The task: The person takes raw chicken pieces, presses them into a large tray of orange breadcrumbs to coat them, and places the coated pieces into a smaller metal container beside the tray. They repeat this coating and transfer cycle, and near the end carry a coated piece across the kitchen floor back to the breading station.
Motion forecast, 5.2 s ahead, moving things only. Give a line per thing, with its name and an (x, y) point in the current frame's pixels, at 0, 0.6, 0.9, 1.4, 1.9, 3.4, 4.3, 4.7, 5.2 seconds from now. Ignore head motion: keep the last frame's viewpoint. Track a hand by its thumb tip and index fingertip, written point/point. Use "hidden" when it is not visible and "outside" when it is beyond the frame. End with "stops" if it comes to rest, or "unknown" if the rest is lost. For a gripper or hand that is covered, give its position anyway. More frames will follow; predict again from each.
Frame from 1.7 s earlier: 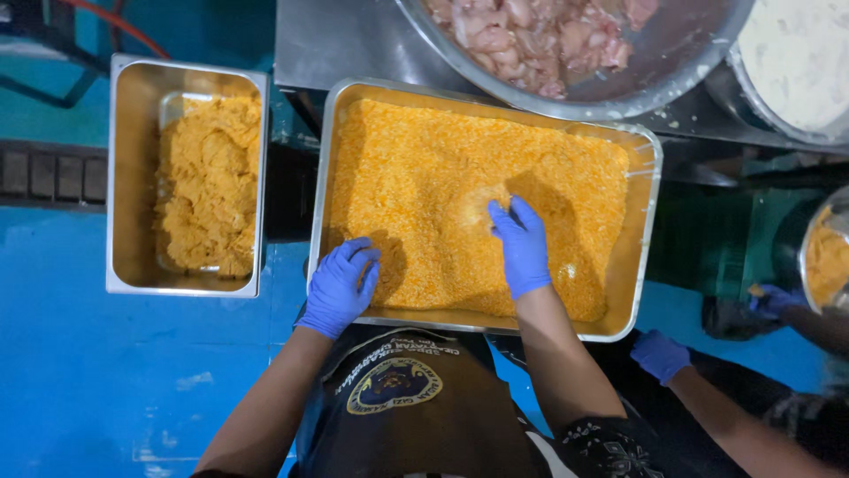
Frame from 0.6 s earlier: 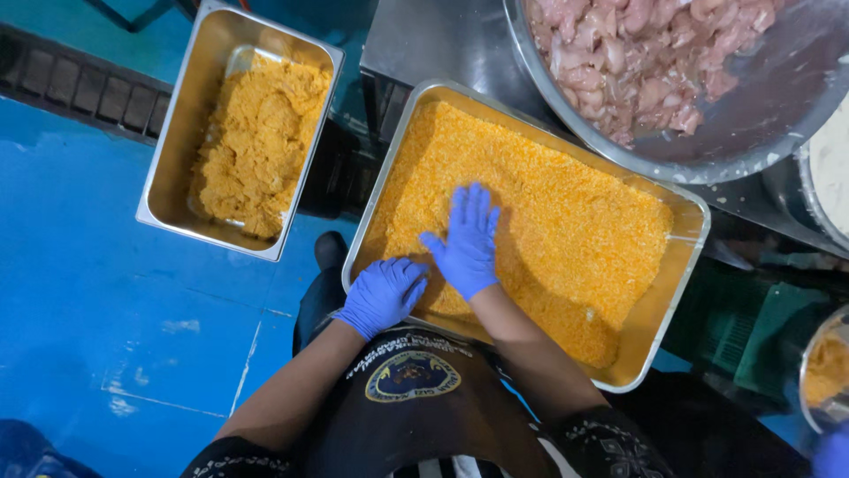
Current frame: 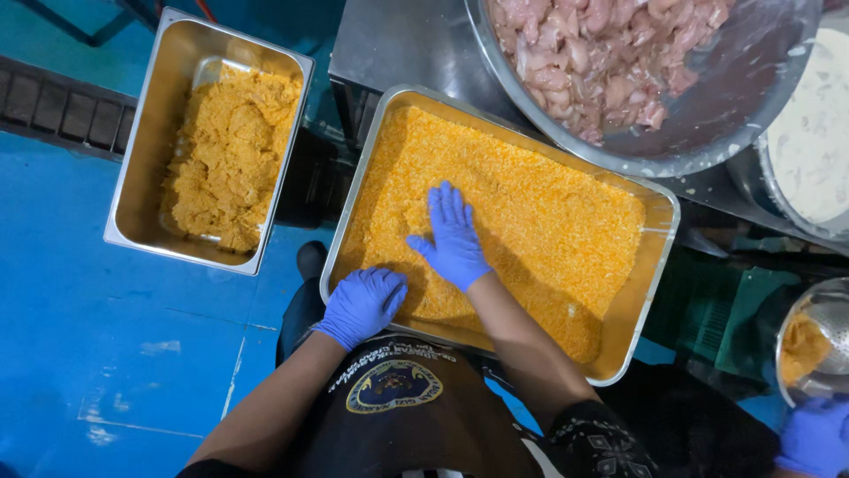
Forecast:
breaded chicken piece: hidden (426, 213) (436, 211) (441, 201) (436, 209) (149, 126) hidden hidden hidden
breaded chicken piece: hidden hidden hidden hidden hidden hidden hidden (574, 212) (492, 218)
left hand: (404, 291)/(401, 280) (401, 291)/(398, 280) (402, 290)/(399, 279) (405, 290)/(401, 279) (405, 290)/(399, 282) (378, 290)/(381, 279) (387, 297)/(389, 289) (395, 295)/(395, 288) (407, 292)/(403, 285)
right hand: (406, 242)/(435, 186) (437, 229)/(444, 205) (460, 214)/(485, 179) (388, 259)/(411, 197) (451, 208)/(460, 206) (274, 172)/(277, 150) (574, 250)/(554, 243) (568, 226)/(597, 205) (515, 225)/(507, 216)

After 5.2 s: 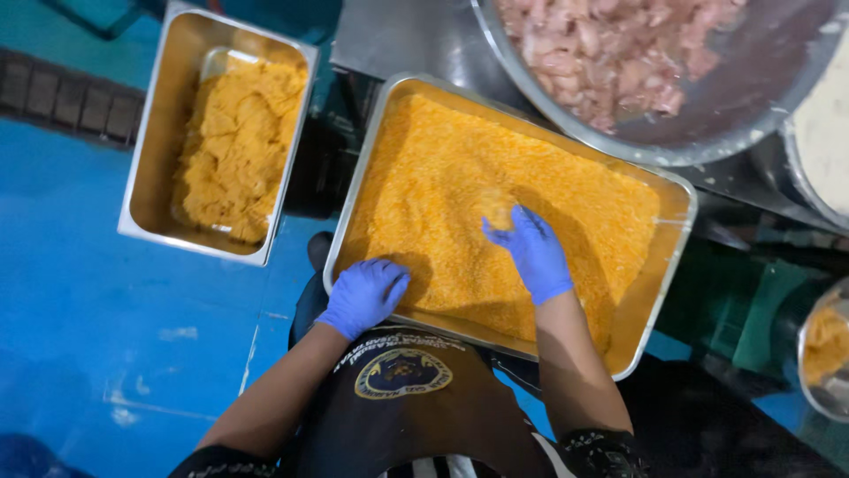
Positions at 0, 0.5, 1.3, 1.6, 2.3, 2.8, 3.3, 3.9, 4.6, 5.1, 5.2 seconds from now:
breaded chicken piece: (495, 206) (430, 205) (431, 204) (431, 203) (438, 210) (432, 209) (427, 209) (307, 170) hidden hidden hidden
left hand: (406, 281)/(401, 274) (408, 280)/(404, 272) (410, 283)/(406, 275) (410, 280)/(405, 275) (411, 281)/(406, 272) (410, 282)/(407, 272) (399, 289)/(395, 282) (361, 278)/(366, 268) (347, 279)/(352, 269) (386, 222)/(365, 176) (392, 211)/(366, 161)
right hand: (518, 213)/(510, 204) (474, 230)/(468, 217) (406, 230)/(413, 182) (426, 235)/(441, 190) (447, 220)/(452, 196) (402, 249)/(409, 200) (421, 223)/(435, 213) (291, 183)/(304, 166) (487, 255)/(503, 243) (603, 278)/(595, 274) (610, 252)/(603, 246)

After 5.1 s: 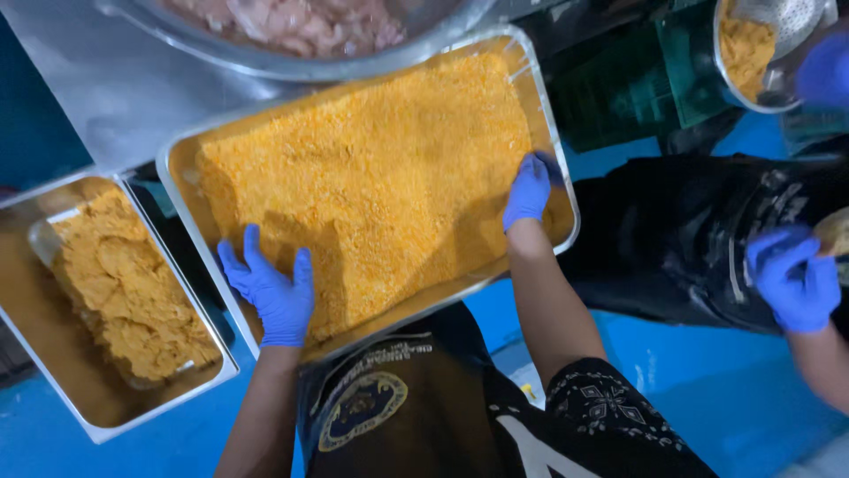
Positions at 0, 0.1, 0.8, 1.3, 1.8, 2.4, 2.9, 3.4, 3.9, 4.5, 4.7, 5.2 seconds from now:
breaded chicken piece: hidden hidden hidden hidden hidden hidden hidden (438, 166) (422, 198) hidden hidden hidden
left hand: (307, 252)/(251, 231) (304, 239)/(240, 218) (365, 172)/(348, 159) (356, 212)/(333, 173) (368, 206)/(369, 191) (384, 239)/(364, 193) (379, 253)/(361, 210) (350, 253)/(322, 213) (354, 271)/(332, 233) (352, 278)/(333, 237) (350, 280)/(330, 237) (350, 308)/(321, 271)
right hand: (533, 143)/(525, 144) (520, 115)/(513, 114) (411, 131)/(392, 153) (425, 175)/(437, 160) (401, 197)/(381, 205) (456, 132)/(468, 98) (445, 154)/(454, 127) (464, 160)/(448, 155) (450, 197)/(435, 186) (351, 230)/(371, 168) (358, 231)/(365, 170) (412, 208)/(408, 184)

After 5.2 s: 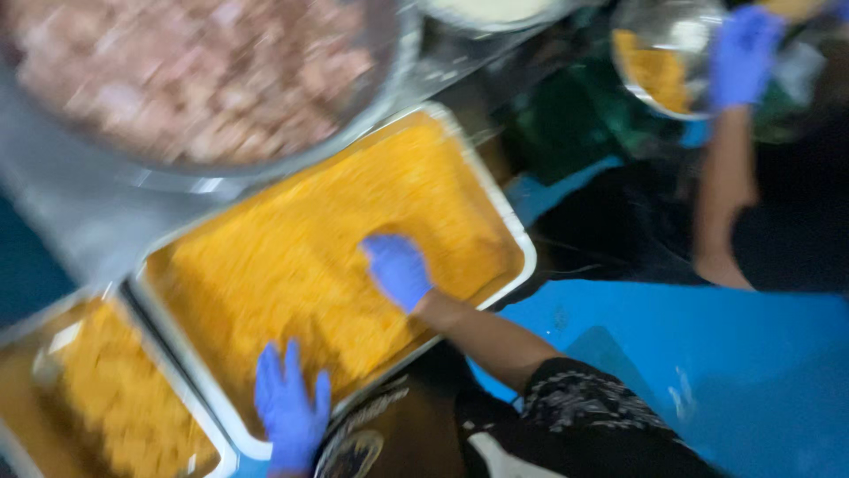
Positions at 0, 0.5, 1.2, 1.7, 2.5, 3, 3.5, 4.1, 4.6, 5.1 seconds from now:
breaded chicken piece: hidden (354, 251) (324, 268) (322, 265) (319, 261) (327, 256) outside hidden hidden hidden
left hand: (326, 376)/(291, 343) (317, 372)/(282, 347) (307, 374)/(282, 353) (307, 371)/(282, 351) (294, 375)/(270, 359) (273, 384)/(253, 370) outside outside outside (211, 380)/(179, 362)
right hand: (373, 266)/(364, 244) (374, 276)/(359, 230) (336, 289)/(323, 256) (307, 333)/(285, 299) (323, 266)/(318, 253) (332, 221)/(317, 229) (49, 464)/outside outside (357, 305)/(387, 294) (273, 307)/(255, 333)

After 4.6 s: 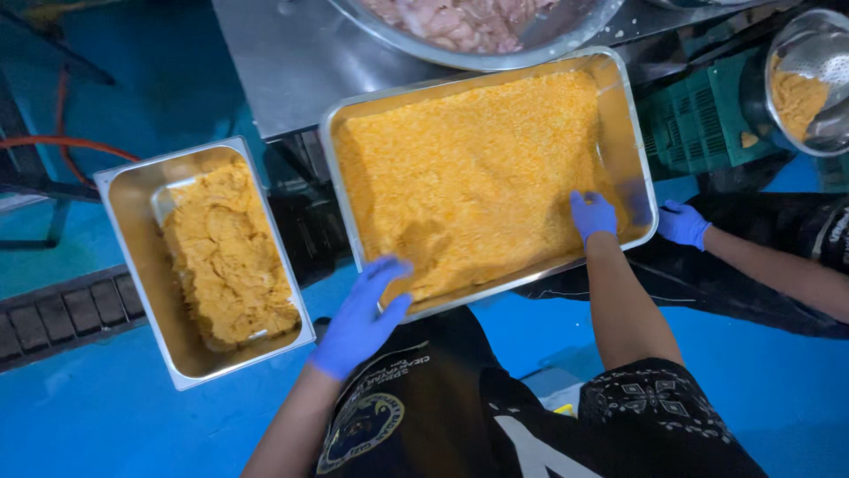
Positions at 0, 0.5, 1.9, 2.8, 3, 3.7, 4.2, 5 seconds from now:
left hand: (402, 303)/(399, 273) (458, 200)/(427, 179) (455, 129)/(422, 139) (460, 235)/(411, 212) (471, 215)/(434, 201) (471, 215)/(462, 181) (393, 137)/(411, 134) outside
right hand: (569, 186)/(589, 187) (512, 159)/(480, 181) (482, 117)/(462, 133) (538, 207)/(527, 209) (511, 197)/(482, 209) (527, 201)/(526, 174) (522, 227)/(545, 197) (422, 267)/(476, 244)

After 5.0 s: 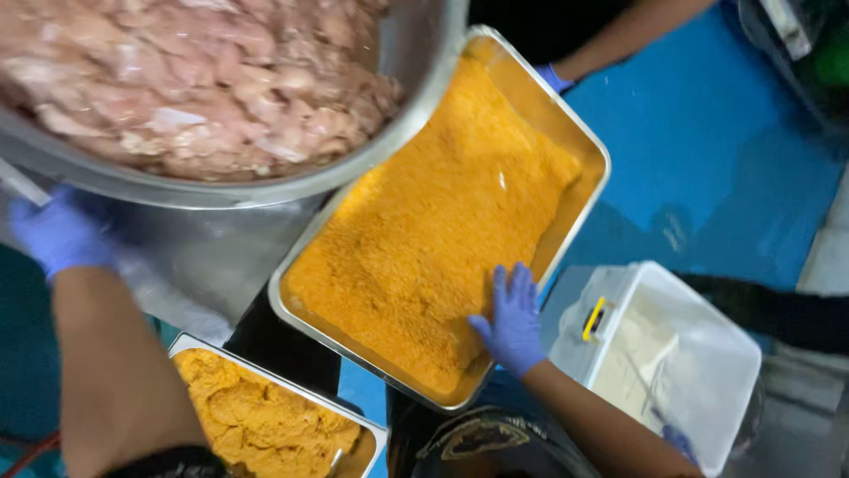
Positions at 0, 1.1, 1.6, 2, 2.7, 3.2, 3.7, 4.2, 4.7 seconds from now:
perforated metal skimmer: (20, 182) (424, 211) (565, 142) (564, 142) hidden hidden hidden hidden hidden
left hand: (69, 161)/(42, 151) (531, 354)/(502, 347) (631, 251)/(599, 229) (584, 294)/(564, 281) outside outside outside outside outside
right hand: (472, 317)/(503, 269) (562, 315)/(522, 287) (576, 198)/(552, 174) (565, 202)/(543, 178) outside outside outside outside outside

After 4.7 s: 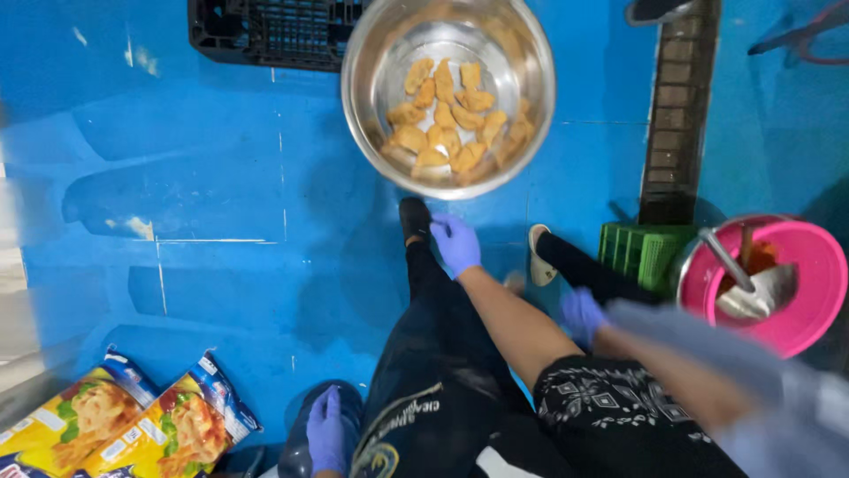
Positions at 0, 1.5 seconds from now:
right hand: (422, 213)/(427, 202) (409, 125)/(420, 118)

